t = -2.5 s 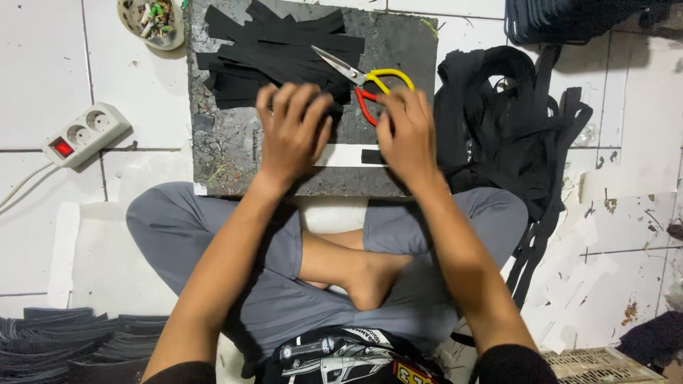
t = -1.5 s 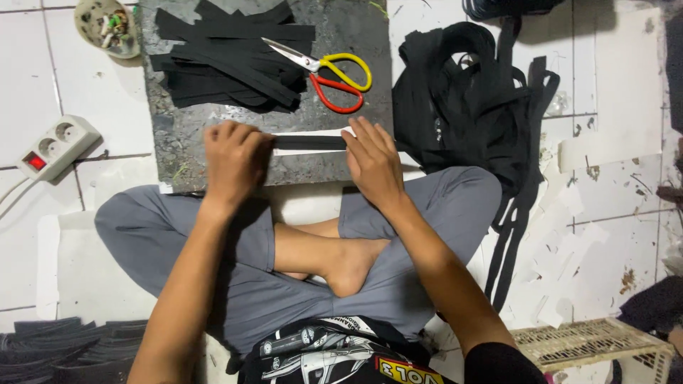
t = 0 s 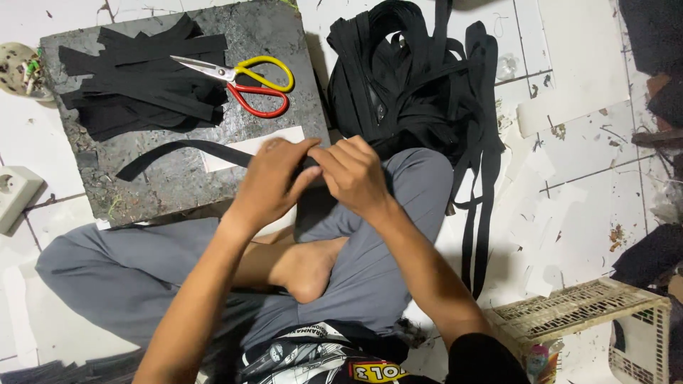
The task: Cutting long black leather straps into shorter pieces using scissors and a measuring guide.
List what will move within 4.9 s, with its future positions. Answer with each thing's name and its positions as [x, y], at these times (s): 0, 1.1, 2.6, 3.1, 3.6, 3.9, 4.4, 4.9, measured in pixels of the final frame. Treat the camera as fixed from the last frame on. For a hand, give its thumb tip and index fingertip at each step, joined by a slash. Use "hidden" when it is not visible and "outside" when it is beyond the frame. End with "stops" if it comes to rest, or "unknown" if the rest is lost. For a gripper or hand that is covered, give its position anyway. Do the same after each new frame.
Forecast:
long black strap: [237, 157] [306, 168] [316, 160] [337, 132] [365, 157] [346, 135] [313, 135] [309, 149]
left hand: [312, 173]/[309, 138] [285, 164]/[270, 117] [273, 172]/[272, 168] [172, 144]/[168, 142] [359, 158]/[345, 166] [306, 140]/[292, 160] [148, 150]/[179, 157] [92, 140]/[103, 150]
right hand: [325, 160]/[315, 149] [342, 161]/[332, 148] [358, 142]/[357, 143] [500, 98]/[490, 83] [376, 140]/[370, 109] [406, 144]/[408, 115] [392, 132]/[394, 119] [380, 147]/[380, 142]

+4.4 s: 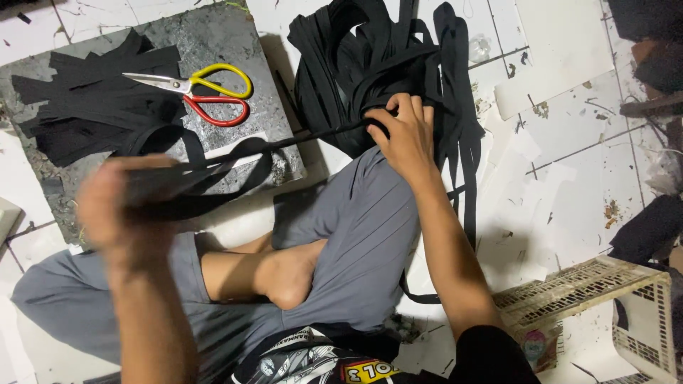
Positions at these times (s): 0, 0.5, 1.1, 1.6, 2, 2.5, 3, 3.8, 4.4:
long black strap: [283, 142] [282, 156] [286, 186] [276, 197] [265, 167] [262, 178] [266, 173] [257, 165] [210, 215]
left hand: [108, 174]/[144, 177] [61, 166]/[75, 175] [257, 201]/[255, 189] [270, 212]/[270, 191] [173, 214]/[170, 212] [170, 202]/[164, 174] [193, 198]/[196, 202] [115, 211]/[117, 221] [190, 218]/[193, 219]
right hand: [369, 130]/[369, 116] [353, 148]/[352, 142] [311, 176]/[318, 177] [283, 194]/[290, 192] [361, 124]/[370, 127] [334, 167]/[342, 169] [336, 139]/[343, 141] [394, 109]/[392, 116] [222, 211]/[235, 210]

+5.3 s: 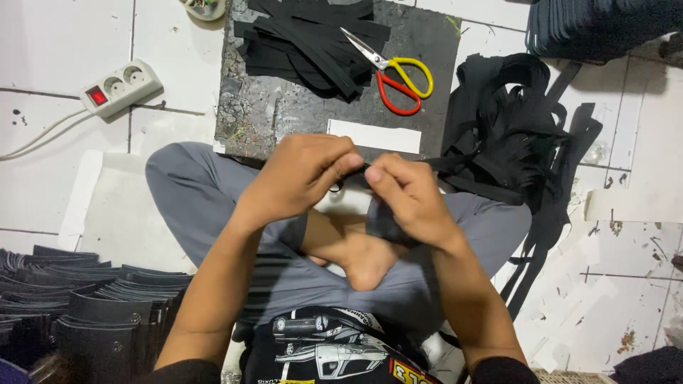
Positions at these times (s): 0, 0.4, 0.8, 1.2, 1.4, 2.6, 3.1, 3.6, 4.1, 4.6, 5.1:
scissors with red and yellow handles: [390, 73] [390, 73] [390, 73] [390, 73] [390, 73] [390, 73] [390, 73] [390, 73] [388, 74] [420, 115] [398, 194]
long black strap: [363, 173] [414, 148] [447, 145] [503, 158] [481, 158] [416, 150] [419, 149] [416, 149] [406, 146] [406, 144] [420, 151]
left hand: [358, 164]/[343, 165] [300, 139]/[290, 147] [326, 128]/[314, 131] [330, 130]/[319, 132] [342, 137]/[332, 137] [374, 184]/[373, 143] [379, 185]/[378, 143] stops
right hand: [376, 176]/[379, 182] [545, 148]/[540, 162] [591, 144]/[596, 157] unknown

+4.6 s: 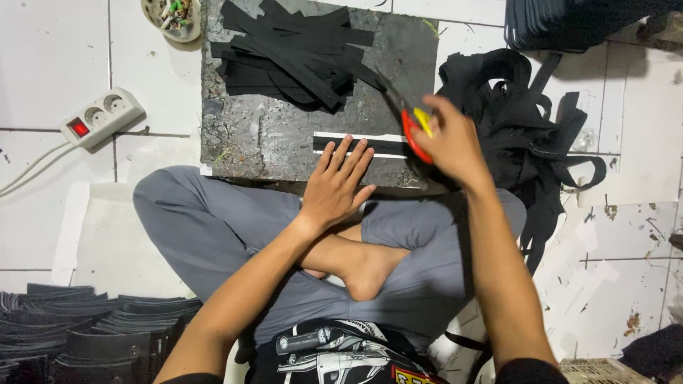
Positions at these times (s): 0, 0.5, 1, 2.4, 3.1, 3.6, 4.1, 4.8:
scissors with red and yellow handles: [409, 117] [393, 196] [393, 196] [403, 199] [403, 199] [402, 199] [406, 217] [403, 207]
long black strap: [397, 147] [411, 154] [410, 153] [412, 151] stops
left hand: [374, 188]/[370, 148] [373, 189]/[370, 150] [373, 190]/[370, 150] [382, 188]/[374, 145] [388, 186]/[389, 143] [392, 187]/[397, 146] stops
right hand: [416, 133]/[427, 102] [387, 199]/[381, 194] [387, 196]/[381, 196] [395, 200]/[389, 197] [396, 201]/[390, 198] [396, 200]/[391, 198] [400, 217]/[394, 214] [395, 207]/[389, 207]

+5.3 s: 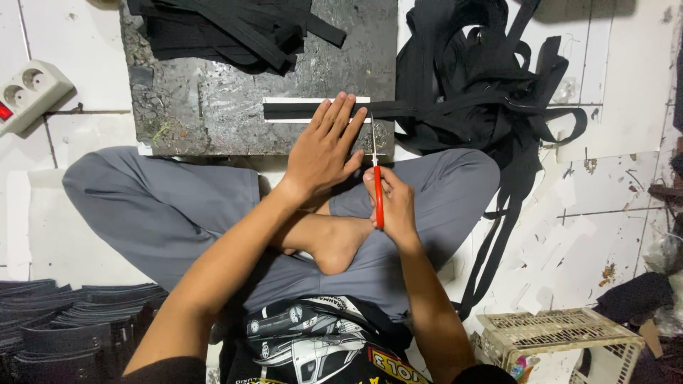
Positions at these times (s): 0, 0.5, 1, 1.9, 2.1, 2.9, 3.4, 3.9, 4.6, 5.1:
scissors with red and yellow handles: [377, 174] [338, 173] [316, 167] [315, 164] [315, 164] [312, 160] [312, 163] [325, 161] [354, 110] [337, 43]
long black strap: [386, 109] [357, 100] [310, 88] [308, 87] [310, 89] [317, 103] [318, 110] [351, 103] [351, 103] [317, 101]
short black strap piece: hidden hidden hidden hidden hidden hidden hidden [216, 117] [257, 51] hidden
left hand: [362, 152]/[363, 107] [305, 95]/[301, 99] [285, 108]/[283, 107] [286, 113]/[284, 111] [286, 114]/[284, 113] [287, 116]/[285, 115] [288, 113]/[286, 113] [282, 105]/[281, 105] [264, 81]/[247, 35] [305, 133]/[304, 100]
right hand: [366, 176]/[364, 178] [326, 181]/[323, 171] [304, 171]/[296, 163] [303, 168]/[298, 160] [301, 166]/[296, 159] [300, 164]/[294, 161] [297, 164]/[294, 165] [312, 169]/[308, 162] [335, 116]/[355, 93] [347, 59]/[331, 30]

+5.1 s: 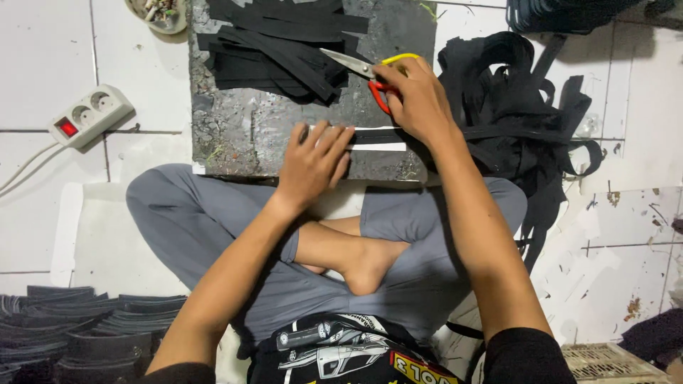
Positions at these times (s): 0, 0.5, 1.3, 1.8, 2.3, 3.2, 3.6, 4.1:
long black strap: [390, 135] [397, 144] [416, 147] [415, 148] [416, 149] [415, 150] [417, 150] [434, 151]
left hand: [346, 156]/[349, 127] [340, 167]/[339, 138] [382, 183]/[372, 139] [380, 180]/[371, 138] [378, 178]/[371, 138] [379, 177]/[370, 138] [379, 177]/[370, 137] [398, 183]/[401, 144]
right hand: [390, 92]/[379, 67] [396, 165]/[401, 139] [406, 165]/[412, 139] stops

